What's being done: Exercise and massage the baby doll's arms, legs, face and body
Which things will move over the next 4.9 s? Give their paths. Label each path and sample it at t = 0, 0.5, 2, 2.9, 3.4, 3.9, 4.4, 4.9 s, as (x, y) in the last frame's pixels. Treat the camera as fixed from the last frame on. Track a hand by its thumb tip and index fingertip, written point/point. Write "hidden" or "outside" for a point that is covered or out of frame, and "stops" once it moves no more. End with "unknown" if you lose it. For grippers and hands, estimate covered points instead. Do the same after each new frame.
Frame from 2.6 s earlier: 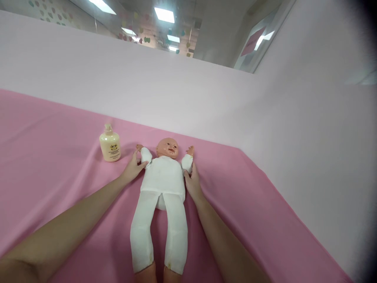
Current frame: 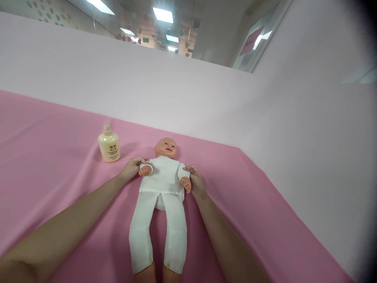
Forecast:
left hand: (151, 168)/(147, 166) (149, 165)/(149, 155) (148, 160)/(145, 156) (148, 167)/(141, 164) (148, 166)/(141, 164) (149, 169)/(143, 164) (150, 162)/(147, 152) (148, 162)/(146, 157)

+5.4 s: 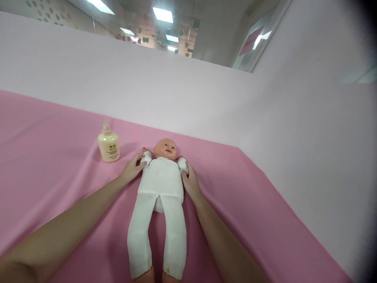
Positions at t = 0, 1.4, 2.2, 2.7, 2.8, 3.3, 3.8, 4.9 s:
left hand: (146, 162)/(145, 158) (143, 169)/(147, 161) (143, 167)/(145, 159) unknown
right hand: (183, 170)/(184, 161) (184, 170)/(191, 174) (187, 171)/(187, 165) (186, 166)/(187, 164) (185, 166)/(187, 164) (183, 169)/(187, 163) (183, 169)/(185, 163) (183, 172)/(188, 172)

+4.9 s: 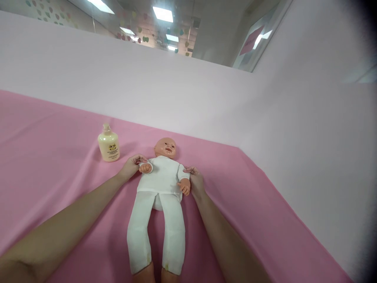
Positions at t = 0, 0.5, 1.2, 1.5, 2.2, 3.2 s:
left hand: (146, 167)/(145, 161) (146, 164)/(147, 158) (147, 159)/(144, 154) (146, 159)/(145, 154) (148, 161)/(146, 155) (149, 166)/(149, 151)
right hand: (183, 171)/(187, 171) (185, 170)/(187, 166) (185, 168)/(183, 165) (186, 167)/(186, 174) (186, 167)/(184, 173) (184, 171)/(184, 165)

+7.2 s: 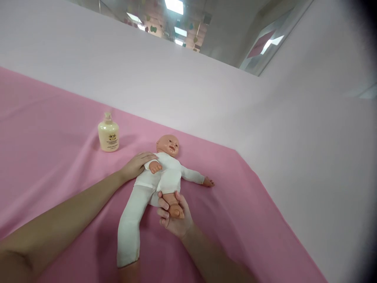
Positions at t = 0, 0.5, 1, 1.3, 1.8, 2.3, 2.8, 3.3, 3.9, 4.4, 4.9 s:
left hand: (148, 163)/(158, 160) (148, 154)/(145, 152) (146, 150)/(143, 150) (146, 151)/(146, 149) (156, 167)/(162, 159) (149, 154)/(145, 151) (148, 155)/(145, 152) (150, 159)/(155, 154) (150, 161)/(155, 154) (147, 153)/(143, 150) (147, 153)/(145, 150)
right hand: (175, 190)/(161, 195) (185, 260)/(156, 244) (167, 281)/(142, 260) (185, 237)/(158, 228) (170, 193)/(159, 186) unknown

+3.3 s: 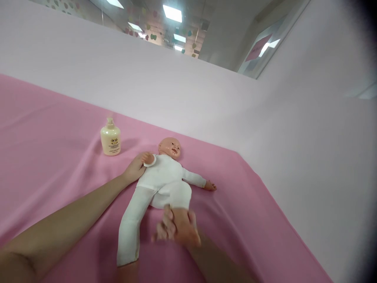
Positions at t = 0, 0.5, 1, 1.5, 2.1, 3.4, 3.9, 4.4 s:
left hand: (151, 163)/(156, 158) (151, 164)/(156, 158) (148, 156)/(144, 153) (148, 156)/(146, 153) (152, 167)/(161, 161) (151, 161)/(153, 157) (155, 169)/(158, 163) (148, 159)/(148, 155)
right hand: (190, 210)/(173, 218) (187, 203)/(167, 214) outside/(150, 281) (199, 264)/(175, 263) (180, 193)/(166, 194) (196, 241)/(181, 249) (176, 196)/(163, 191) unknown

